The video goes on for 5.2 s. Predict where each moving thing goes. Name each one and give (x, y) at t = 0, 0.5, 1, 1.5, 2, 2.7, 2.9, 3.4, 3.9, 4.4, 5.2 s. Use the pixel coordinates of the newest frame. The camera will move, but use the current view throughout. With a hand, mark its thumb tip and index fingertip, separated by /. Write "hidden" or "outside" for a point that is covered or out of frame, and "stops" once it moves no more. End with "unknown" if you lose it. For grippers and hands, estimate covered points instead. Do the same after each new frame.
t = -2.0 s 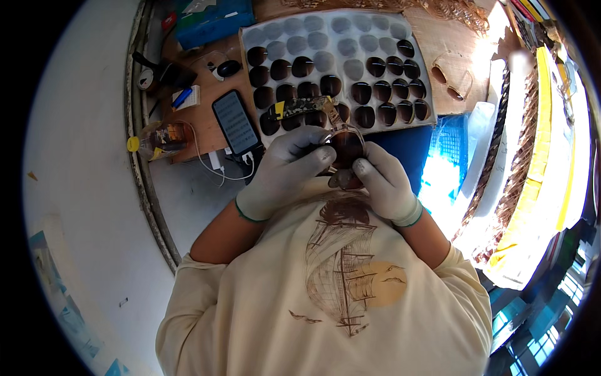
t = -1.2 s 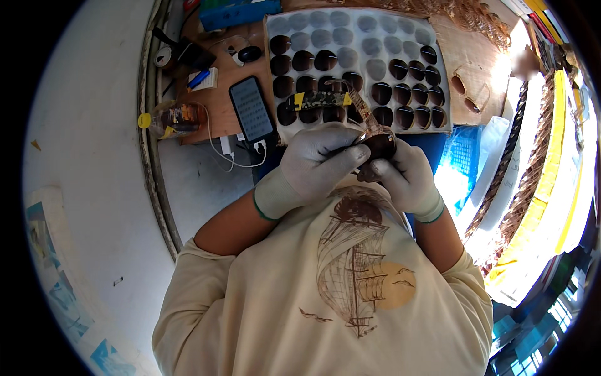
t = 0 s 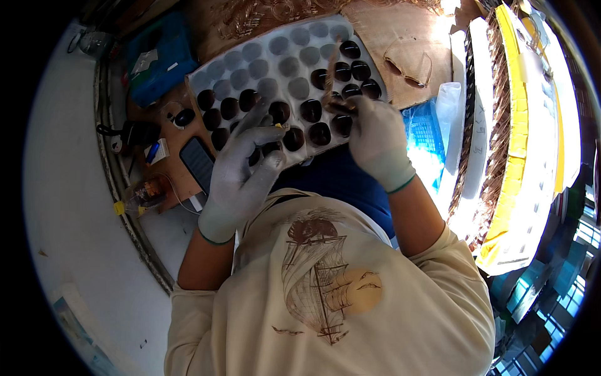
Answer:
amber sunglasses with dark lenses: (340, 103) (410, 70) stops
clear amber sunglasses frame: hidden hidden hidden (183, 126) (274, 168) (279, 169) (279, 180) (279, 182) (284, 186) (282, 190) (283, 196)
dark tinted lens: hidden hidden hidden (261, 124) (317, 179) (282, 168) (280, 177) (279, 178) (286, 184) (282, 185) (284, 195)
left hand: (278, 159)/(281, 136) (211, 31)/(213, 29) (216, 18)/(199, 29) (189, 157)/(185, 130) (261, 202)/(271, 186) (270, 193)/(276, 179) (272, 197)/(282, 184) (265, 196)/(276, 191) (274, 204)/(278, 189) (267, 207)/(278, 198) (274, 213)/(276, 206)
right hand: (357, 121)/(355, 109) (410, 85)/(406, 72) (217, 106)/(217, 99) (257, 131)/(263, 121) (306, 179)/(308, 168) (296, 170)/(290, 148) (298, 176)/(279, 175) (294, 180)/(292, 184) (297, 185)/(290, 188) (298, 188)/(295, 193) (297, 193)/(285, 191)

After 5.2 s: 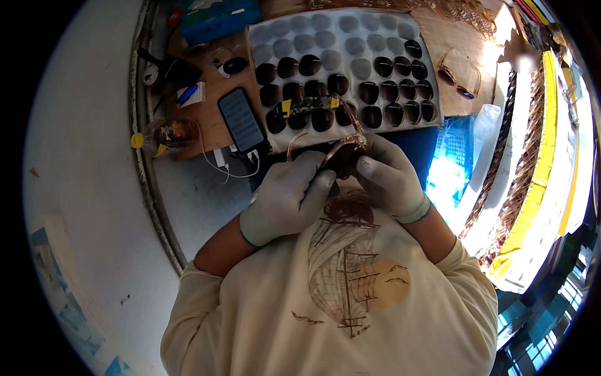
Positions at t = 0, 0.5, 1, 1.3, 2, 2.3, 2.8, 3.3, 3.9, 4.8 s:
clear amber sunglasses frame: (342, 160) (347, 183) (348, 180) (347, 179) (329, 160) (336, 159) (339, 163) (353, 153) (426, 108) (388, 115)
dark tinted lens: (344, 159) (350, 185) (348, 171) (349, 170) (327, 154) (335, 152) (338, 155) (352, 143) (437, 127) (396, 158)
dark tinted lens: (413, 49) (413, 49) (413, 49) (413, 49) (413, 49) (413, 49) (413, 49) (413, 49) (413, 48) (362, 133)
left hand: (331, 174)/(331, 168) (333, 192)/(333, 183) (330, 187)/(335, 174) (329, 191)/(331, 176) (322, 173)/(318, 140) (323, 173)/(322, 140) (335, 178)/(325, 137) (338, 161)/(340, 122) (425, 50)/(411, 39) (361, 132)/(355, 116)
right hand: (359, 159)/(343, 156) (372, 181)/(340, 164) (357, 181)/(355, 187) (357, 193)/(353, 178) (342, 174)/(344, 164) (349, 173)/(359, 172) (348, 173)/(347, 172) (356, 166)/(364, 158) (442, 138)/(441, 135) (388, 148)/(384, 118)

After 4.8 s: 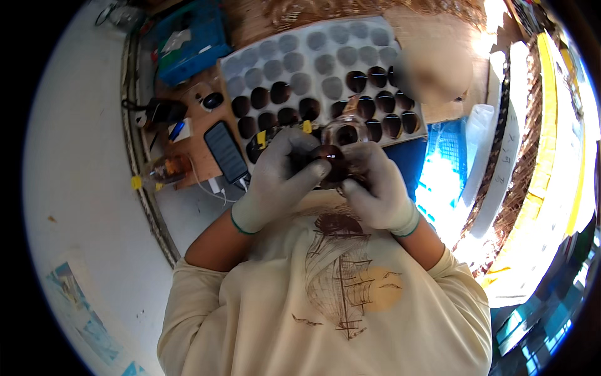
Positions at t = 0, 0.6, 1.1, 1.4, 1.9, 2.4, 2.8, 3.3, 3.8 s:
amber sunglasses with dark lenses: (439, 89) (439, 89) (439, 89) (439, 89) (439, 89) (439, 89) (439, 89) (436, 85) (564, 69)
clear amber sunglasses frame: (347, 146) (318, 196) (316, 201) (315, 198) (318, 189) (320, 179) (325, 175) (434, 86) (564, 69)
dark tinted lens: (359, 189) (319, 220) (319, 220) (318, 218) (324, 210) hidden hidden hidden hidden
dark tinted lens: (329, 163) (324, 186) (319, 189) (318, 186) (320, 177) (322, 170) (330, 178) hidden hidden
left hand: (320, 168)/(313, 152) (304, 195)/(311, 179) (298, 202)/(308, 193) (298, 197)/(308, 191) (303, 191)/(309, 185) (303, 185)/(310, 175) (312, 193)/(319, 173) (309, 148)/(317, 123) (335, 110)/(346, 96)
right hand: (349, 180)/(344, 150) (333, 205)/(315, 192) (331, 202)/(316, 196) (330, 200)/(315, 193) (326, 191)/(319, 185) (320, 192)/(321, 176) (317, 197)/(309, 167) (435, 95)/(432, 95) (570, 79)/(571, 75)

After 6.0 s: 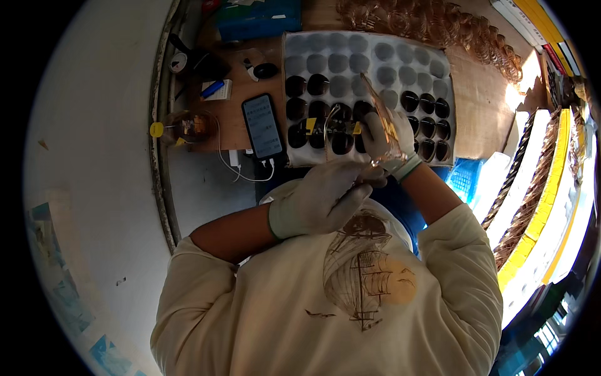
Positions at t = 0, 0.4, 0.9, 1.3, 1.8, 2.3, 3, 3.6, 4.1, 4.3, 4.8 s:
clear amber sunglasses frame: (374, 158) (345, 175) (355, 197) (352, 194) (351, 192) (356, 203) (347, 210) (351, 203) (361, 202) (366, 202) (370, 176)
dark tinted lens: hidden (384, 192) (355, 203) (353, 197) (352, 193) (358, 208) (345, 209) (348, 205) (363, 202) (371, 204) (386, 176)
left hand: (360, 186)/(373, 170) (335, 197)/(342, 183) (343, 211)/(348, 200) (339, 207)/(349, 198) (336, 203)/(342, 195) (338, 212)/(346, 201) (329, 219)/(333, 209) (338, 221)/(339, 210) (343, 211)/(346, 183) (355, 216)/(357, 187) (362, 193)/(369, 163)
right hand: (365, 130)/(368, 119) (386, 192)/(395, 179) (371, 197)/(357, 191) (367, 193)/(356, 194) (363, 193)/(358, 196) (377, 196)/(352, 186) (355, 218)/(347, 208) (357, 211)/(349, 205) (363, 213)/(365, 204) (368, 211)/(366, 201) (377, 186)/(374, 175)

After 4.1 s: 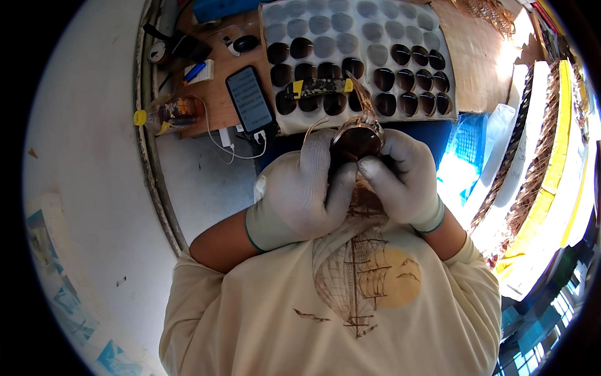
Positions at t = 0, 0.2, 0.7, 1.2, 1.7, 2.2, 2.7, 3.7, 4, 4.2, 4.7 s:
clear amber sunglasses frame: (359, 152) (364, 151) (366, 124) (350, 147) (369, 145) (359, 144) (385, 162) (438, 65) (382, 92) (384, 122) (373, 135)
dark tinted lens: (358, 144) (363, 143) (365, 122) (352, 140) (372, 140) (361, 144) (385, 164) (437, 79) (408, 120) (382, 153) (373, 157)
dark tinted lens: (400, 54) (400, 54) (400, 54) (400, 54) (400, 54) (400, 54) (400, 54) (398, 77) (375, 109) (379, 110) (373, 124)
left hand: (339, 166)/(339, 132) (354, 168)/(350, 132) (358, 143)/(362, 109) (334, 154)/(343, 142) (352, 160)/(357, 151) (357, 159)/(353, 138) (376, 179)/(366, 162) (396, 78)/(385, 69) (366, 110)/(361, 101) (370, 123)/(363, 110) (356, 126)/(364, 116)
right hand: (363, 165)/(364, 155) (368, 162)/(365, 151) (375, 135)/(370, 126) (366, 140)/(357, 146) (385, 142)/(374, 156) (374, 142)/(383, 117) (401, 166)/(396, 159) (436, 91)/(446, 54) (390, 121)/(391, 82) (384, 139)/(381, 111) (384, 141)/(363, 132)

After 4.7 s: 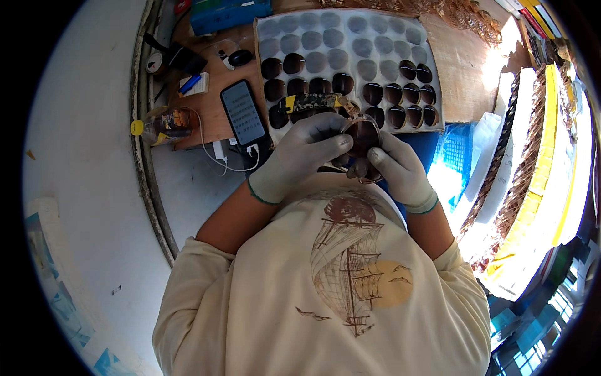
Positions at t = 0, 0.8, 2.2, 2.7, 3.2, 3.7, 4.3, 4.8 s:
clear amber sunglasses frame: (362, 149) (344, 164) (354, 150) (357, 149) (363, 143) (393, 112) (460, 91) (460, 91)
dark tinted lens: (362, 169) (346, 187) (357, 171) (357, 170) hidden hidden (467, 102) (467, 102)
dark tinted lens: (362, 137) (345, 155) (354, 141) (358, 143) (364, 139) (399, 113) (451, 83) (451, 83)
dark tinted lens: (293, 63) (293, 63) (293, 63) (293, 63) (293, 63) (293, 63) (293, 63) (304, 71)
left hand: (347, 140)/(354, 130) (327, 156)/(338, 152) (336, 143)/(341, 147) (340, 155)/(345, 138) (348, 156)/(349, 143) (369, 102)/(365, 83) outside (280, 75)/(285, 58)
right hand: (373, 154)/(353, 146) (357, 169)/(337, 164) (363, 153)/(347, 147) (358, 160)/(349, 143) (359, 159)/(358, 140) (401, 121)/(404, 112) (380, 70)/(383, 60) (305, 76)/(312, 66)

